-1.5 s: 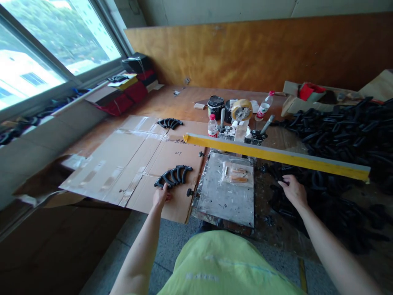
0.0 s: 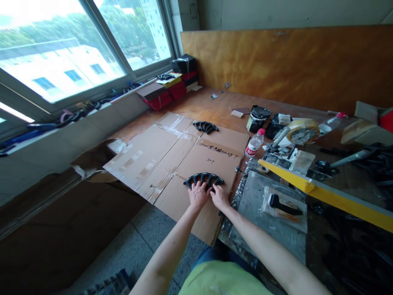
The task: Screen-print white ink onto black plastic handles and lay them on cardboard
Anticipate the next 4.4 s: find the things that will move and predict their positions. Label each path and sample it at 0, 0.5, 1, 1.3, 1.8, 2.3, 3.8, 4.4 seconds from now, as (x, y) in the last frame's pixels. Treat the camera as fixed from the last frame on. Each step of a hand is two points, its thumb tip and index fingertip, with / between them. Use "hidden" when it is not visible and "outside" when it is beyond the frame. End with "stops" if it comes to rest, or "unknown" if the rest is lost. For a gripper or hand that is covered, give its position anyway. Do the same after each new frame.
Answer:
yellow-edged printing screen: (322, 188) (322, 188) (322, 188) (322, 188) (322, 188) (322, 188) (270, 221) (273, 224)
small inky squeegee: (302, 162) (302, 162) (302, 162) (302, 162) (302, 162) (302, 162) (295, 207) (309, 212)
bunch of nested black handles: (204, 179) (197, 150) (198, 135) stops
left hand: (212, 189)/(207, 187) (201, 156)/(199, 156) (200, 140)/(200, 135) (197, 150)/(196, 142) unknown
right hand: (211, 192)/(212, 185) (201, 161)/(203, 156) (199, 146)/(202, 140) (210, 159)/(209, 154) outside (353, 258)/(374, 248) (289, 206)/(285, 207) (289, 205)/(283, 199)

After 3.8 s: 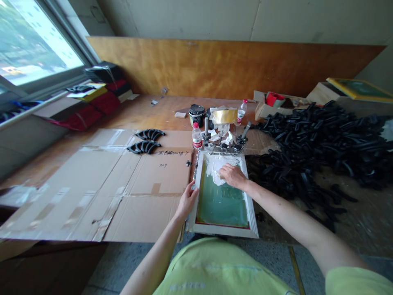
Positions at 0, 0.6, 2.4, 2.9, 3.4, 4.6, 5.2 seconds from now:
yellow-edged printing screen: (222, 193) (223, 194) (233, 154) (226, 190) (221, 193) (242, 159) (237, 157)
small inky squeegee: (221, 173) (221, 171) (232, 147) (232, 147) (224, 169) (226, 143) (226, 143)
black plastic handle: hidden hidden (227, 176) hidden hidden (227, 177) (156, 209)
left hand: (198, 189)/(195, 182) (198, 188)/(194, 182) (182, 160)/(185, 160) (191, 175)/(197, 176) (198, 190)/(195, 183) (191, 156)/(196, 154) (161, 207)/(165, 215)
right hand: (224, 175)/(223, 177) (222, 174)/(218, 172) (231, 180)/(224, 177) (250, 171)/(244, 166) (225, 170)/(222, 171) (234, 177)/(232, 171) (268, 186)/(262, 180)

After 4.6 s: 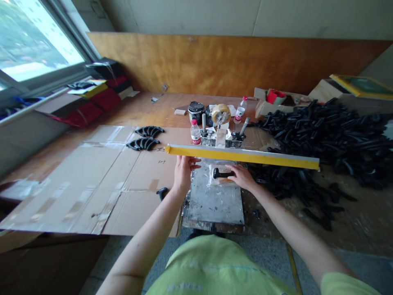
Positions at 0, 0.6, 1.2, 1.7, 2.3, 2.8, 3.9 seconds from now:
yellow-edged printing screen: (236, 155) (231, 152) (231, 152) (224, 173) (219, 188) (219, 187) (237, 152)
small inky squeegee: (221, 138) (221, 138) (221, 138) (221, 138) (220, 158) (219, 172) (224, 140)
black plastic handle: (223, 174) (154, 204) (155, 202) (158, 199) stops
black plastic handle: hidden (264, 180) (221, 174) hidden hidden hidden (151, 207)
left hand: (187, 152)/(192, 150) (159, 202)/(162, 210) (181, 163)/(182, 167) unknown
right hand: (232, 174)/(229, 168) (265, 183)/(260, 177) (217, 172)/(213, 166) unknown

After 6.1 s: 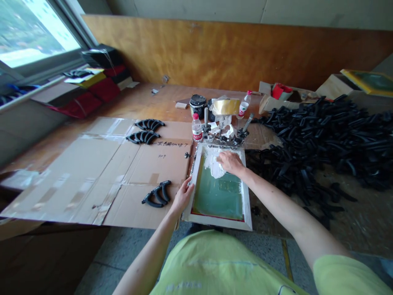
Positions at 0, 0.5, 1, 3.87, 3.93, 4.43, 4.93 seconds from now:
yellow-edged printing screen: (219, 184) (220, 186) (229, 167) (235, 151) stops
small inky squeegee: (219, 160) (220, 174) (223, 134) stops
red-capped plastic bottle: (197, 129) (197, 129) (197, 129) (197, 129) (197, 129) (194, 124) (169, 165)
white tissue: hidden hidden hidden hidden (270, 198) (261, 193) (251, 187)
left hand: (194, 185)/(192, 178) (194, 184)/(191, 177) (182, 151)/(190, 151) unknown
right hand: (221, 163)/(220, 162) (222, 174)/(219, 173) (248, 143)/(247, 142) (268, 193)/(267, 187) (267, 195)/(267, 192) (268, 199)/(268, 202) (254, 182)/(252, 184)

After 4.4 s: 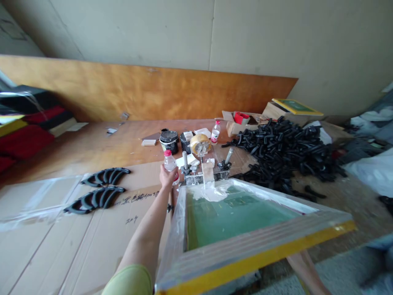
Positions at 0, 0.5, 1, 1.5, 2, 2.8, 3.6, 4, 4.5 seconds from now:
red-capped plastic bottle: (171, 166) (147, 250) (217, 271) (216, 265) (214, 261) (165, 174) (178, 167) stops
white tissue: (265, 231) (254, 229) (240, 240) (246, 242) (245, 238) (253, 258) (217, 233) (206, 252) (223, 263)
left hand: (177, 168)/(169, 166) (156, 236)/(146, 227) (220, 281)/(215, 256) (222, 273)/(217, 253) (219, 277)/(213, 251) (173, 174)/(163, 170) (184, 218)/(181, 217) (205, 271)/(199, 269) (206, 271)/(199, 270)
right hand: (276, 237)/(277, 240) (259, 225)/(255, 225) (251, 239)/(243, 244) (260, 239)/(249, 242) (259, 235)/(249, 236) (260, 252)/(252, 252) (229, 244)/(220, 238) (222, 261)/(206, 255) (236, 266)/(222, 266)

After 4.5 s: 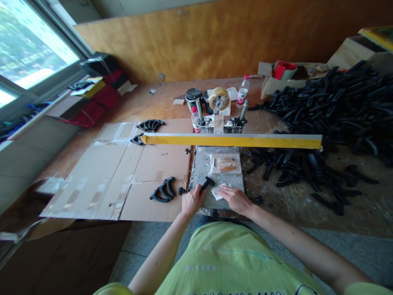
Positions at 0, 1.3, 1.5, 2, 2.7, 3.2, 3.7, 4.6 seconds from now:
yellow-edged printing screen: (230, 141) (230, 141) (230, 141) (230, 141) (217, 161) (217, 177) (216, 177) (228, 137)
small inky squeegee: (219, 125) (219, 125) (219, 125) (219, 125) (219, 125) (219, 143) (219, 166) (220, 124)
black plastic handle: (205, 185) (232, 177) (258, 169) hidden hidden hidden hidden hidden
black plastic handle: hidden hidden (304, 154) (225, 162) hidden hidden hidden (216, 162)
white tissue: (218, 192) (245, 123) (245, 123) (245, 123) hidden hidden hidden hidden
left hand: (204, 191)/(201, 190) (232, 181)/(228, 183) (248, 173)/(246, 170) (203, 178)/(205, 177) (174, 147)/(186, 152) (194, 175)/(193, 168) (193, 175)/(193, 169) (174, 134)/(182, 132)
right hand: (225, 194)/(215, 191) (274, 167)/(269, 164) (291, 158)/(291, 154) (230, 165)/(225, 162) (251, 155)/(247, 152) (218, 145)/(219, 142) (222, 166)/(220, 168) (247, 141)/(246, 142)

